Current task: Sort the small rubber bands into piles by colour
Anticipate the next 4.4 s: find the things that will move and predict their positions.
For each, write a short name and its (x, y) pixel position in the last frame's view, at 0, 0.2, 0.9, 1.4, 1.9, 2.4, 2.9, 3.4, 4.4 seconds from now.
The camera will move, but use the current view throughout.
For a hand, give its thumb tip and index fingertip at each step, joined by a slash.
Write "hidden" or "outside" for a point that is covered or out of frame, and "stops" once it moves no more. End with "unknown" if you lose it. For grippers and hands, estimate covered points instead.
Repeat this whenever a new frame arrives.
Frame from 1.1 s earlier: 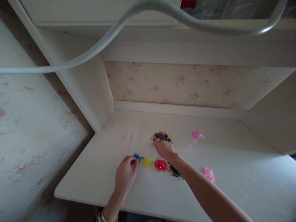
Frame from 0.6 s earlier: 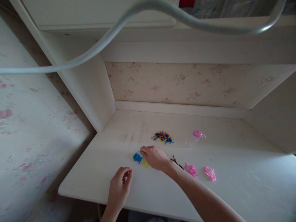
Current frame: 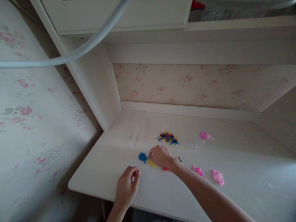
blue rubber band: (148, 158) (148, 157) (143, 154) hidden hidden hidden hidden hidden hidden
blue rubber band: hidden hidden hidden (158, 137) (158, 137) (159, 138) (151, 140) (142, 155) hidden
left hand: (139, 172)/(140, 173) (139, 172)/(139, 173) (139, 172)/(139, 173) (141, 171)/(140, 172) (159, 146)/(159, 146) (159, 138)/(158, 139) (150, 139)/(150, 141) (141, 155)/(141, 156) (138, 171)/(137, 169)
right hand: (152, 157)/(151, 156) (152, 156)/(151, 156) (146, 153)/(146, 157) (172, 172)/(168, 179) (214, 194)/(209, 192) (216, 194)/(208, 192) (212, 195)/(205, 192) (206, 195)/(202, 191) (177, 144)/(180, 144)

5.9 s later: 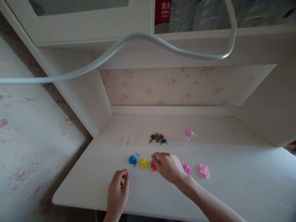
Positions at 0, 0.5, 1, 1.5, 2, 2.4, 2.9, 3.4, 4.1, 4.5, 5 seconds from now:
blue rubber band: hidden hidden hidden (171, 143) (171, 144) (137, 153) hidden hidden hidden hidden hidden
blue rubber band: hidden hidden hidden hidden hidden hidden hidden hidden (160, 142) (163, 143) (132, 157)
left hand: (128, 175)/(129, 174) (137, 153)/(140, 153) (138, 150)/(141, 152) (169, 144)/(170, 146) (171, 143)/(171, 144) (142, 152)/(141, 153) (131, 154)/(131, 154) (122, 167)/(121, 164) stops
right hand: (155, 156)/(157, 164) (213, 200)/(210, 200) (210, 192)/(205, 196) (208, 191)/(201, 193) (206, 193)/(202, 193) (207, 196)/(204, 193) (204, 194)/(202, 194) (167, 151)/(165, 151) (162, 143)/(163, 144) (164, 142)/(164, 145) (134, 157)/(136, 161)

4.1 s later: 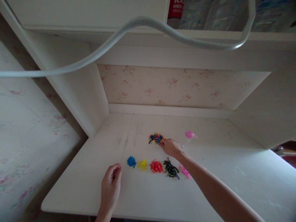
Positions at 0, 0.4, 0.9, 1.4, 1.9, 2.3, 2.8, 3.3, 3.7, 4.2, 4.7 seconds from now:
blue rubber band: (160, 143) (163, 144) (131, 158) hidden hidden hidden hidden hidden hidden hidden hidden
yellow rubber band: hidden hidden hidden hidden hidden hidden (156, 142) (148, 153) (145, 164) hidden hidden
left hand: (121, 169)/(121, 166) (122, 168)/(122, 167) (122, 169)/(122, 167) (123, 169)/(124, 167) (128, 169)/(128, 169) (154, 154)/(154, 155) (156, 143)/(155, 144) (147, 154)/(146, 154) (145, 168)/(143, 168) (134, 173)/(132, 172) (132, 178)/(131, 176)
right hand: (161, 144)/(162, 144) (164, 143)/(164, 146) (134, 158)/(135, 163) (143, 156)/(144, 164) (205, 192)/(199, 189) (205, 189)/(201, 190) (207, 190)/(200, 189) (205, 191)/(200, 189) (204, 191)/(200, 189) (203, 189)/(199, 190) (167, 144)/(166, 147)

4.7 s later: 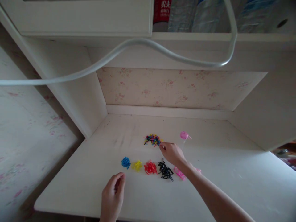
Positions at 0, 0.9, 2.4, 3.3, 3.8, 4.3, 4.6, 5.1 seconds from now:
yellow rubber band: hidden hidden hidden hidden hidden (144, 141) (141, 141) (137, 157)
left hand: (124, 178)/(124, 176) (125, 178)/(127, 174) (128, 178)/(129, 175) (146, 143)/(146, 145) (146, 143)/(145, 144) (142, 142)/(143, 142) (141, 142)/(141, 143) (136, 155)/(135, 157)
right hand: (162, 145)/(160, 148) (159, 141)/(158, 144) (154, 181)/(152, 189) unknown

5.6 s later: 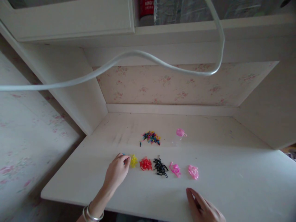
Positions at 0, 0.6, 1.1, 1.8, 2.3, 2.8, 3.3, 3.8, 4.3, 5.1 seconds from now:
yellow rubber band: hidden hidden hidden (145, 134) (132, 152) (131, 157) hidden hidden hidden hidden
left hand: (129, 158)/(130, 160) (113, 170)/(112, 180) (115, 172)/(113, 183) (116, 172)/(115, 183) (118, 173)/(116, 183) (119, 173)/(117, 183) (119, 173)/(116, 184) (145, 151)/(144, 156) (149, 140)/(148, 140) (143, 138)/(144, 139)

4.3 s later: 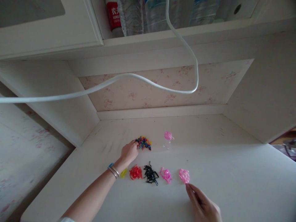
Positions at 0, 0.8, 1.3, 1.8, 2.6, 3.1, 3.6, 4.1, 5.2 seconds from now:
yellow rubber band: (138, 142) (133, 145) (121, 158) (121, 169) hidden hidden hidden hidden hidden
yellow rubber band: hidden hidden hidden hidden hidden (144, 143) (140, 149) (119, 168) hidden
left hand: (139, 146)/(139, 146) (132, 145)/(134, 145) (119, 160)/(121, 159) (119, 175)/(121, 171) (105, 187)/(109, 183) (105, 187)/(110, 182) (106, 188)/(111, 184) (106, 188)/(112, 184) (113, 183)/(116, 181)
right hand: (188, 189)/(187, 188) (185, 191)/(186, 189) (185, 191)/(186, 189) (185, 190)/(186, 189) (144, 148)/(145, 148) (144, 145)/(145, 146) (141, 149)/(142, 150) (120, 169)/(122, 171) (181, 191)/(183, 190)

